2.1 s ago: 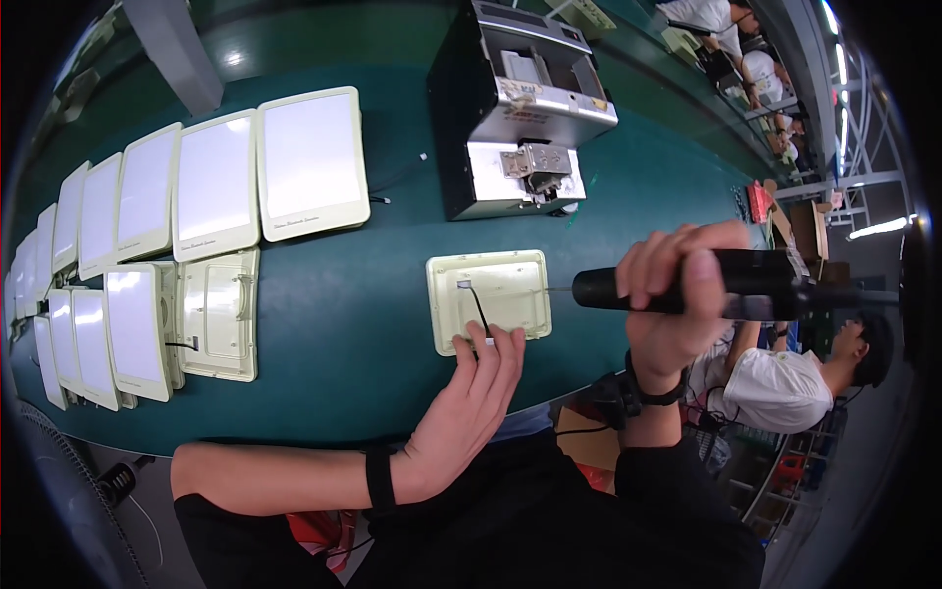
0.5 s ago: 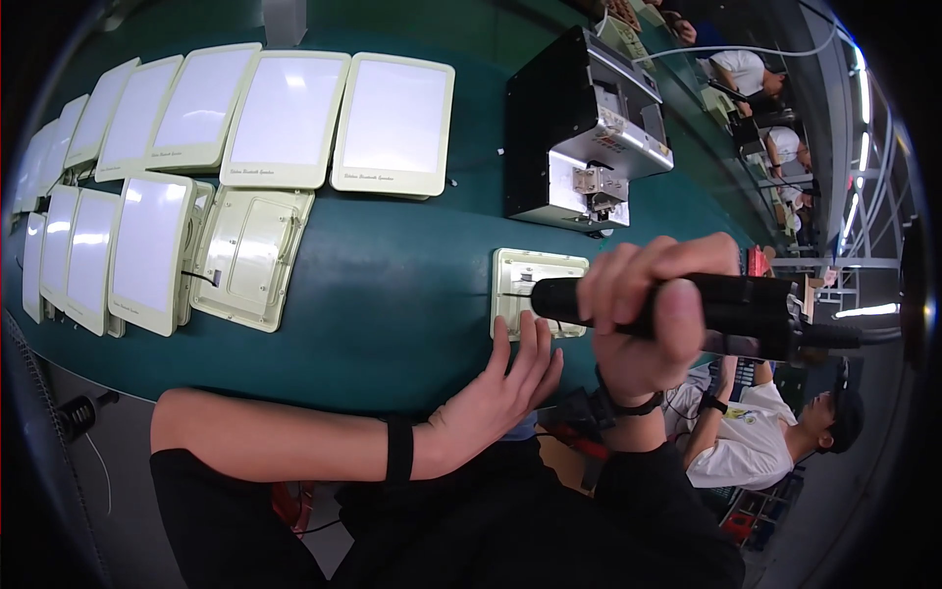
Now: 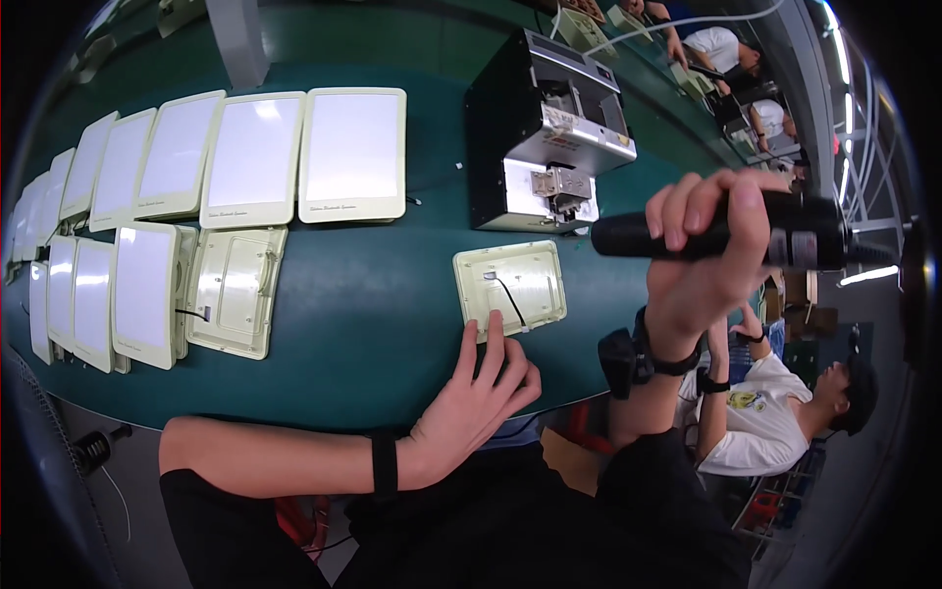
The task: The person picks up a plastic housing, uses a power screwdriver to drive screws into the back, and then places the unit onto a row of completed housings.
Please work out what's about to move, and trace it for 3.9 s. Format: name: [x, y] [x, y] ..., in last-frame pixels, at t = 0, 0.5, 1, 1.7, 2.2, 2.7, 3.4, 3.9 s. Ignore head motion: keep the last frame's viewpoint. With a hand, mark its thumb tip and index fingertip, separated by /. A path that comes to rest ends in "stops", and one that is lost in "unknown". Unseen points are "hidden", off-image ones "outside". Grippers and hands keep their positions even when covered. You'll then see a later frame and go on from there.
black power screwdriver: [721, 233] [683, 339] [680, 339] [676, 338] [649, 354] [649, 352] [646, 366] [708, 336]
pale green housing with cable: [509, 289] [504, 290] [502, 289] [513, 287] [508, 290] [503, 290] [499, 286] [397, 412]
left hand: [498, 395]/[523, 359] [489, 397]/[511, 363] [486, 394]/[510, 361] [494, 397]/[506, 364] [493, 396]/[505, 366] [490, 395]/[505, 367] [494, 397]/[508, 366] [360, 443]/[374, 422]
right hand: [747, 191]/[736, 184] [697, 327]/[689, 310] [707, 321]/[695, 308] [735, 321]/[721, 304] [666, 368]/[667, 322] [666, 363]/[661, 318] [633, 362]/[630, 328] [758, 319]/[743, 307]

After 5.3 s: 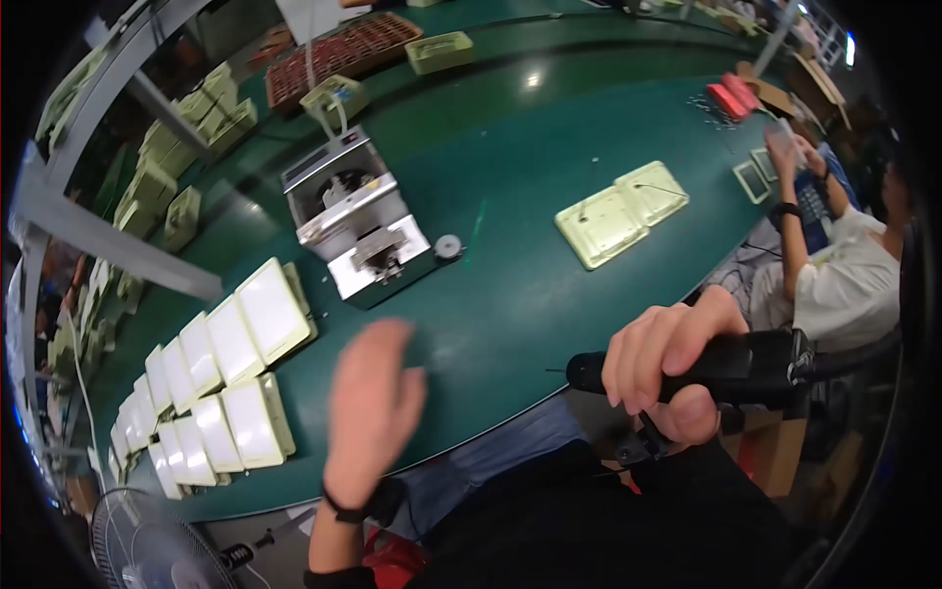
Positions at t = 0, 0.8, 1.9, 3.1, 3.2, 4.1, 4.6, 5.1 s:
black power screwdriver: [692, 370] [370, 195] [395, 311] [430, 264] [432, 263] [367, 223] [430, 281] [433, 291]
pale green housing with cable: [601, 227] [470, 353] [471, 359] [443, 356] [443, 356] [420, 354] stops
left hand: [420, 379]/[406, 327] [508, 420]/[502, 377] [507, 426]/[503, 386] [475, 413]/[467, 379] [475, 412]/[467, 378] [457, 409]/[446, 374] stops
right hand: [694, 397]/[690, 348] [327, 193]/[347, 165] [367, 304]/[397, 289] [401, 238]/[418, 235] [402, 238]/[419, 235] [323, 191]/[346, 170] [410, 259]/[422, 246] [409, 270]/[428, 258]

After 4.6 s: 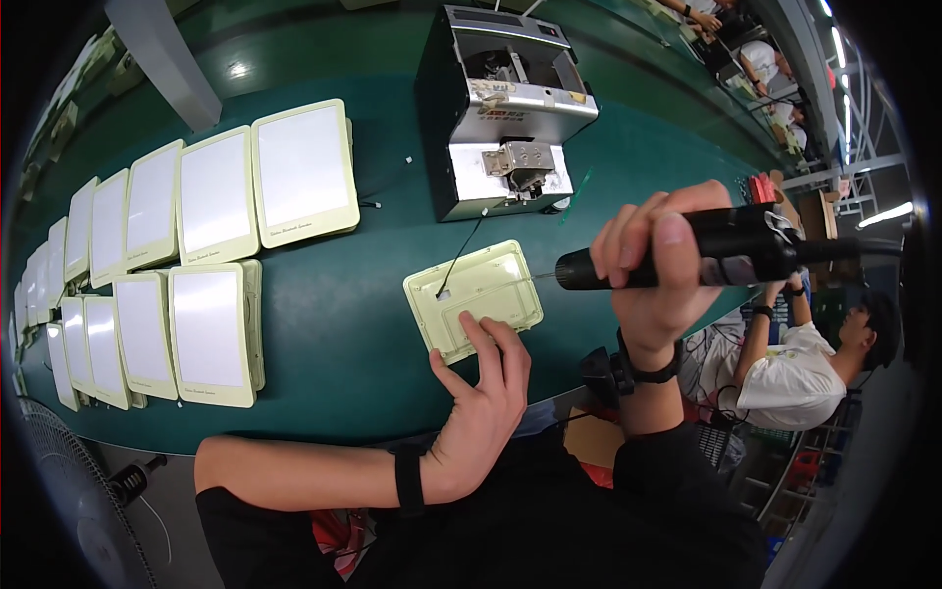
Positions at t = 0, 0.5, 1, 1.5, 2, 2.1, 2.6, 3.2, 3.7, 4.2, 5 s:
black power screwdriver: [677, 253] [678, 265] [670, 254] [703, 152] [535, 339] [523, 332] [506, 335] [534, 319] [685, 167] [700, 134] [659, 332]
pale green housing with cable: [473, 300] [471, 298] [472, 295] [479, 283] [484, 284] [486, 285] [491, 284] [478, 283] [478, 289] stops
left hand: [484, 375]/[490, 330] [485, 373]/[489, 332] [503, 390]/[515, 336] [504, 388]/[517, 333] [503, 379]/[521, 342] [502, 379]/[519, 342] [506, 382]/[526, 346] [514, 382]/[532, 333] [482, 339]/[462, 249] [469, 360]/[466, 248] [455, 367]/[467, 244]
right hand: [677, 223]/[671, 211] [673, 233]/[669, 225] [651, 213]/[653, 219] [707, 91]/[696, 99] [708, 510]/[536, 281] [699, 499]/[516, 281] [686, 527]/[519, 288] [702, 447]/[549, 261] [722, 119]/[654, 113] [730, 56]/[665, 52] [705, 379]/[660, 297]

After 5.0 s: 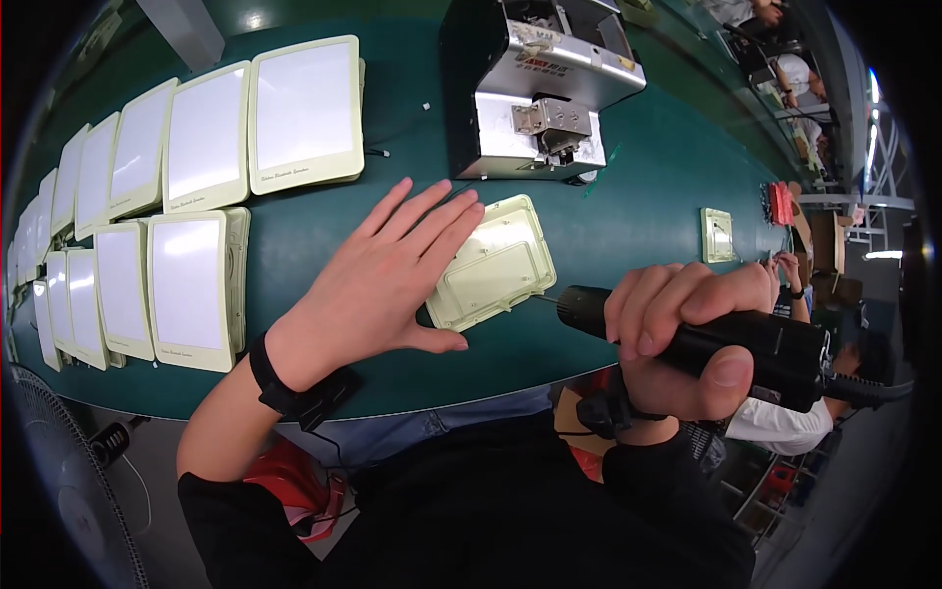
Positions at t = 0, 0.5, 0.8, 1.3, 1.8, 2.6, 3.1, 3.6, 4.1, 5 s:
black power screwdriver: [695, 337] [766, 310] [757, 149] [631, 402] [624, 410] [695, 422] [686, 379] [687, 358] [666, 335] [683, 330]
pale green housing with cable: [190, 289] [190, 289] [190, 289] [190, 289] [190, 289] [190, 289] [163, 315] [99, 328] [61, 334] [52, 326]
pale green housing with cable: [483, 265] [475, 275] [467, 280] [462, 277] [458, 278] [421, 349] [254, 333] [159, 321] [101, 321] [93, 310]
white-faced pale green housing: [124, 289] [124, 289] [124, 289] [124, 289] [124, 289] [124, 289] [124, 289] [63, 336] [38, 338] hidden
white-faced pale green housing: [85, 306] [85, 306] [85, 306] [85, 306] [85, 306] [85, 306] [85, 306] [44, 334] [27, 335] hidden
white-faced pale green housing: [60, 302] [60, 302] [60, 302] [60, 302] [60, 302] [60, 302] [60, 302] [30, 332] hidden hidden
left hand: [454, 342]/[481, 208] [458, 337]/[478, 206] [467, 335]/[478, 211] [467, 332]/[477, 210] [463, 338]/[481, 215] [451, 371]/[451, 294] [330, 336]/[274, 279] [211, 350]/[167, 302] [136, 350]/[106, 313] [500, 303]/[500, 295]
right hand: [741, 400]/[697, 298] [865, 394]/[819, 279] [821, 95]/[764, 63] [703, 521]/[666, 359] [684, 519]/[664, 379] [752, 464]/[727, 404] [731, 395]/[683, 332] [727, 388]/[684, 328] [704, 367]/[663, 302] [645, 363]/[630, 297]

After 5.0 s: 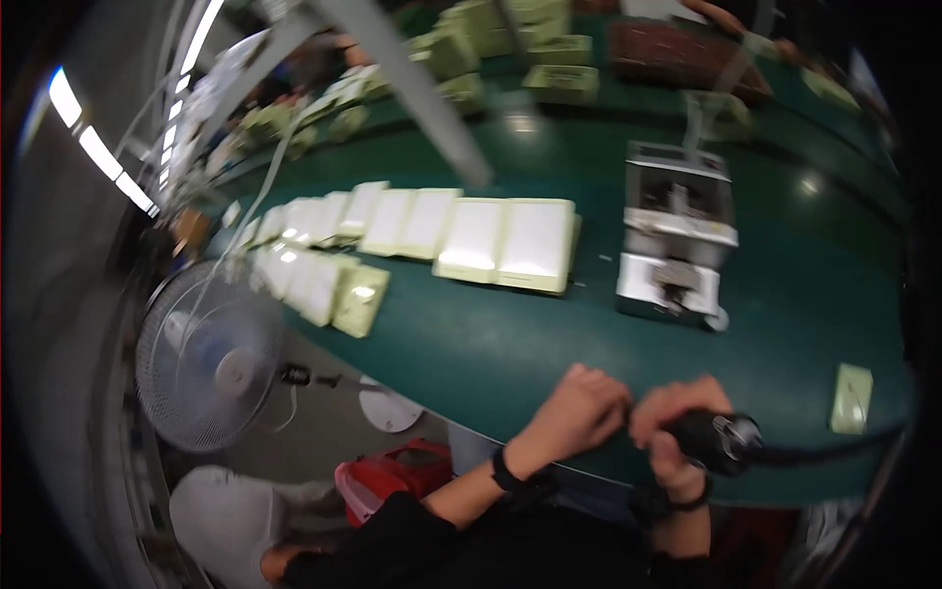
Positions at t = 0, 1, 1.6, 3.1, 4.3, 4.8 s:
black power screwdriver: [699, 434] [836, 464] [694, 293] [689, 327] [746, 311] [734, 302]
pale green housing with cable: [851, 399] [697, 395] [655, 397] [656, 397] [636, 371] [636, 373]
left hand: [617, 409]/[618, 403] [661, 482]/[702, 430] [622, 458]/[648, 428] [623, 466]/[644, 435] [620, 428]/[631, 399] [621, 428]/[633, 400]

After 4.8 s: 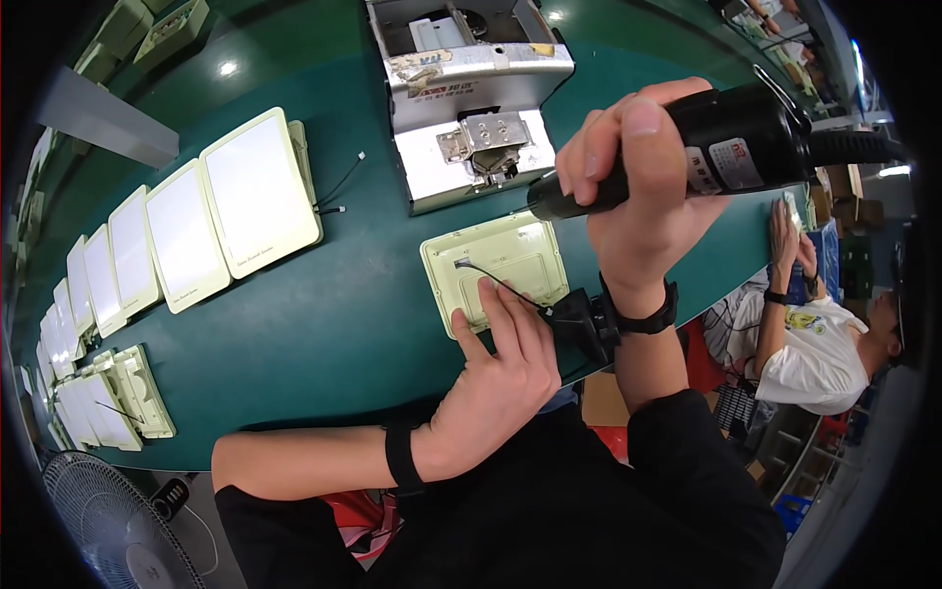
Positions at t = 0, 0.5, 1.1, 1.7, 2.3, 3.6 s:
black power screwdriver: [670, 161] [662, 175] [685, 199] [624, 192] [684, 187] [797, 216]
pale green housing with cable: [495, 271] [493, 275] [496, 304] [504, 327] [495, 318] [508, 323]
left hand: [511, 341]/[507, 302] [512, 342]/[508, 303] [514, 375]/[511, 336] [512, 388]/[512, 348] [513, 379]/[510, 346] [503, 263]/[494, 255]
right hand: [623, 102]/[633, 102] [657, 126]/[631, 111] [748, 154]/[690, 124] [716, 161]/[644, 121] [701, 155]/[697, 130] [861, 199]/[826, 182]

